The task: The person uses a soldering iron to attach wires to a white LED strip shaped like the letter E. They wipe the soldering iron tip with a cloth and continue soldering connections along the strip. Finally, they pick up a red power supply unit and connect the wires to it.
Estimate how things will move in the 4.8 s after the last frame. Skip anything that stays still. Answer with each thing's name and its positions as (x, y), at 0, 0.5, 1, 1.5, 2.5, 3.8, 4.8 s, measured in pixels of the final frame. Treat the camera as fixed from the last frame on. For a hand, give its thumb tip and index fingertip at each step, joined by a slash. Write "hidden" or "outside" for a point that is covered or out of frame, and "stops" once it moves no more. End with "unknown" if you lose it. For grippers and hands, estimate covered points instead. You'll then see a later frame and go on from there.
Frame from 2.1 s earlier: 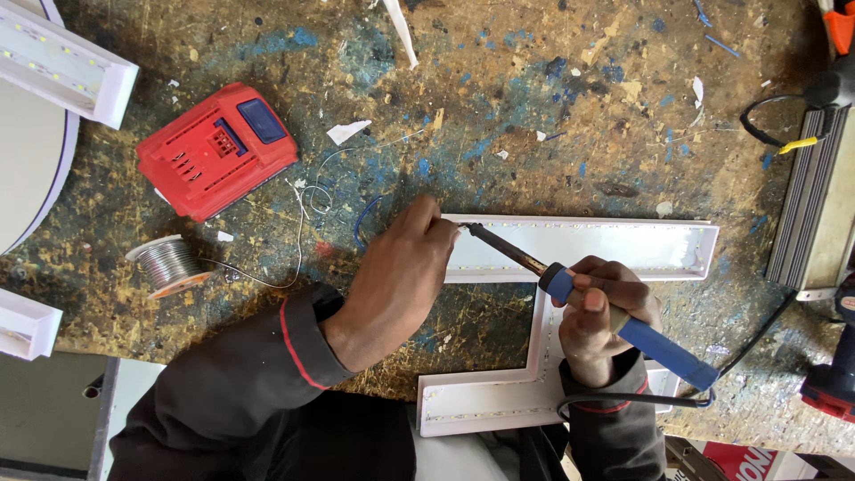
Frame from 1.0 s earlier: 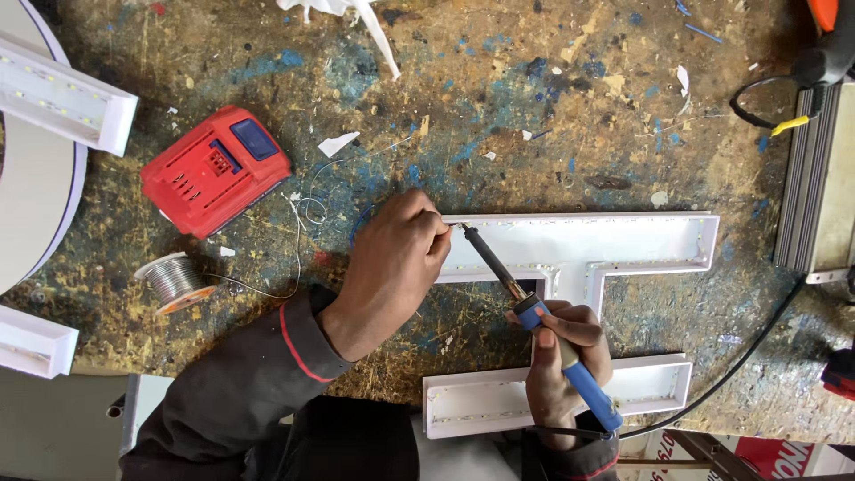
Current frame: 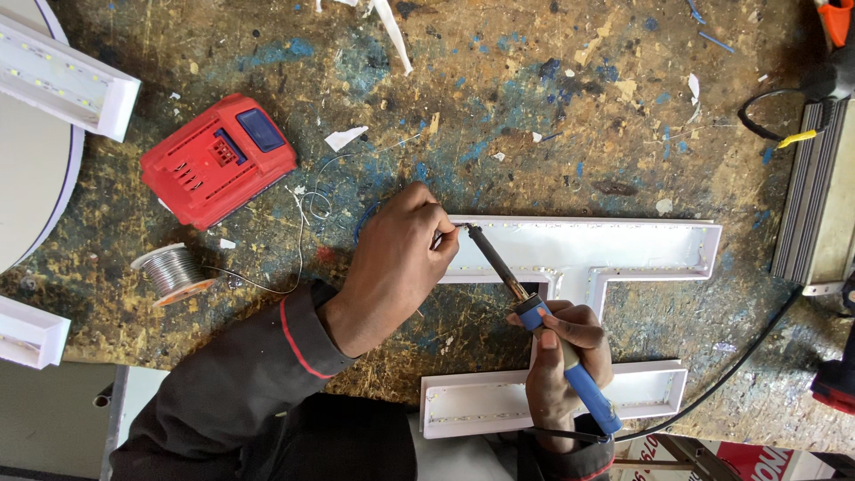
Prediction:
blue-handled soldering iron: (536, 317) (534, 317) (538, 316) (530, 320) (536, 320) (549, 306) (549, 308)
left hand: (454, 234)/(443, 238) (458, 234)/(445, 233) (452, 232)/(439, 238) (451, 229)/(434, 229) (452, 239)/(437, 254) (444, 264)/(459, 226) (450, 240)/(438, 247)
right hand: (548, 334)/(548, 331) (543, 335)/(543, 328) (555, 331)/(554, 330) (535, 341)/(539, 332) (548, 340)/(545, 330) (570, 310)/(564, 320) (572, 313)/(567, 321)

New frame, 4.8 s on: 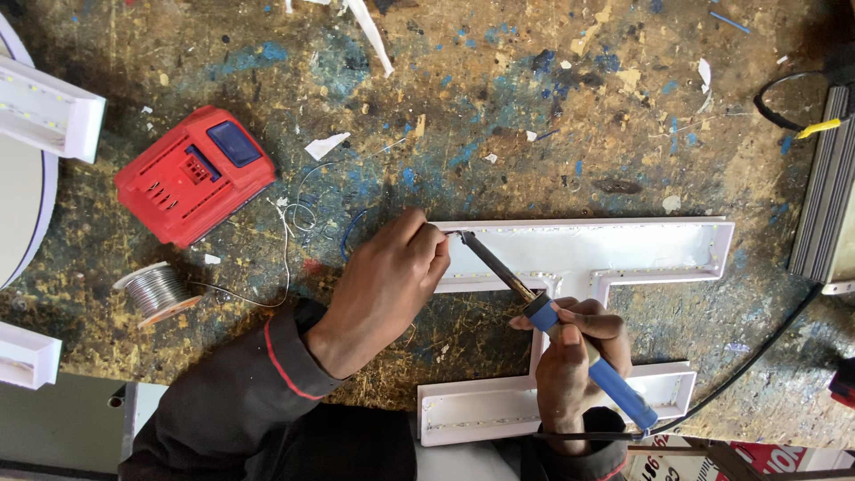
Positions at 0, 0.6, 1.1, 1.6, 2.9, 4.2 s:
blue-handled soldering iron: (546, 318) (541, 320) (531, 327) (600, 320) (566, 300) (565, 300)
right hand: (570, 324)/(566, 331) (561, 332)/(558, 331) (542, 347)/(540, 342) (633, 332)/(624, 327) (587, 300)/(594, 301) (579, 303)/(593, 310)

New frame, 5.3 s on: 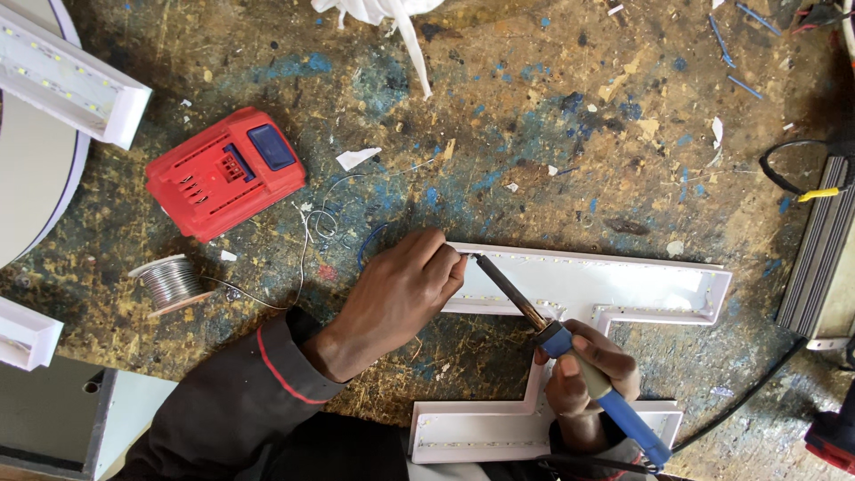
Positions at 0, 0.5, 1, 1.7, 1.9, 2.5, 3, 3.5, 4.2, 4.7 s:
blue-handled soldering iron: (558, 343) (566, 347) (568, 346) (582, 351) (585, 352) (581, 351) (605, 366) (600, 364) (583, 353) (574, 343)
thin dark wire: (465, 254) (466, 253) (469, 254) (474, 255) (473, 255) (472, 256) (411, 265) stops
thin blue wire: (365, 244) (365, 244) (365, 244) (365, 244) (365, 244) (365, 244) (365, 244) (407, 257) (471, 277) (461, 261)
left hand: (459, 263)/(442, 277) (460, 267)/(446, 271) (461, 275)/(460, 263) (464, 267)/(469, 248) (463, 266)/(462, 257) (466, 263)/(459, 260) (156, 278)/(148, 231) (366, 232)/(369, 239) (473, 288)/(463, 285) (456, 283)/(455, 264)
right hand: (575, 359)/(586, 347) (582, 355)/(585, 360) (586, 362)/(593, 348) (597, 366)/(605, 355) (596, 364)/(603, 356) (587, 361)/(592, 351) (624, 385)/(624, 369) (613, 380)/(612, 363) (596, 362)/(602, 356) (587, 353)/(592, 346)

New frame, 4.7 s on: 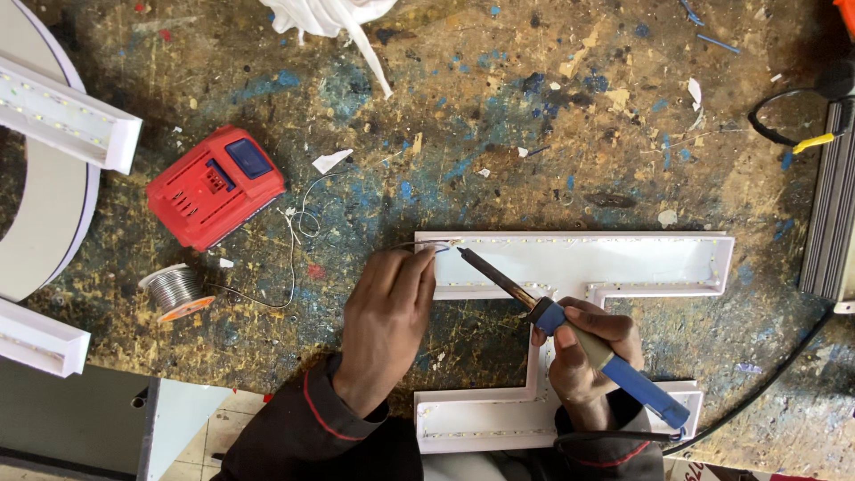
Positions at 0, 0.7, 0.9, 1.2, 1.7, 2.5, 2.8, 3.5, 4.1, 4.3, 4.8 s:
blue-handled soldering iron: (554, 321) (550, 318) (548, 317) (547, 317) (548, 317) (548, 316) (548, 317) (538, 325) stops
thin blue wire: (440, 250) (432, 262) stops
right hand: (567, 329)/(575, 323) (560, 326)/(570, 317) (560, 325)/(570, 316) (556, 326)/(568, 317) (561, 328)/(571, 318) (560, 337)/(570, 318) (557, 327)/(569, 317) (542, 338)/(550, 325) (548, 342)/(555, 330) stops

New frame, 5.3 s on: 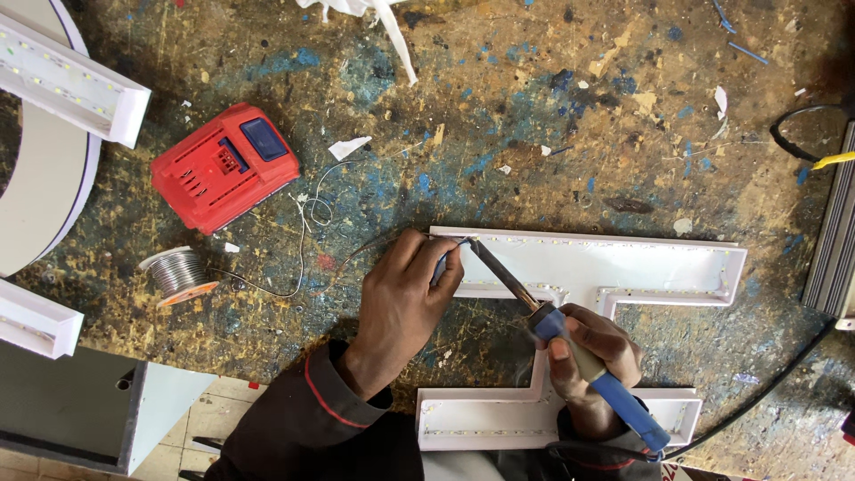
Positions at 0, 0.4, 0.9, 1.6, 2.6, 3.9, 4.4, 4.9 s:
blue-handled soldering iron: (553, 327) (551, 329) (550, 331) (539, 343) (571, 350) (550, 333) (551, 331) (557, 338)
right hand: (560, 342)/(572, 335) (557, 344)/(566, 331) (553, 340)/(559, 332) (533, 356)/(528, 354) (582, 361)/(586, 364) (559, 346)/(565, 344) (560, 344)/(567, 342) (566, 354)/(575, 349)

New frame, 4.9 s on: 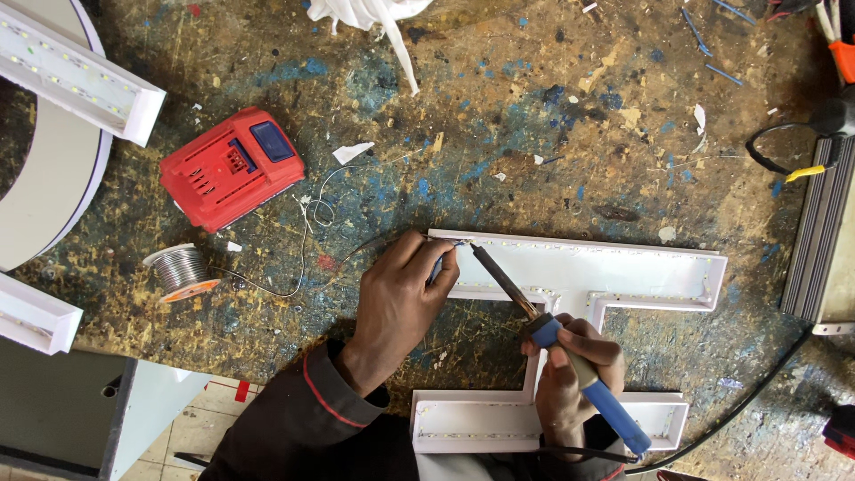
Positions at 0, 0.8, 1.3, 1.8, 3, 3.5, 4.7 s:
blue-handled soldering iron: (549, 335) (547, 332) (544, 331) (543, 329) (537, 335) (562, 342) (582, 301)
thin blue wire: (441, 261) (442, 261) (439, 262) (441, 261) (441, 261) (440, 260) (456, 246)
right hand: (558, 350)/(566, 346) (557, 346)/(561, 343) (553, 344)/(559, 340) (552, 341)/(561, 341) (540, 353)/(546, 349) (571, 356)/(578, 355) (593, 293)/(598, 304)

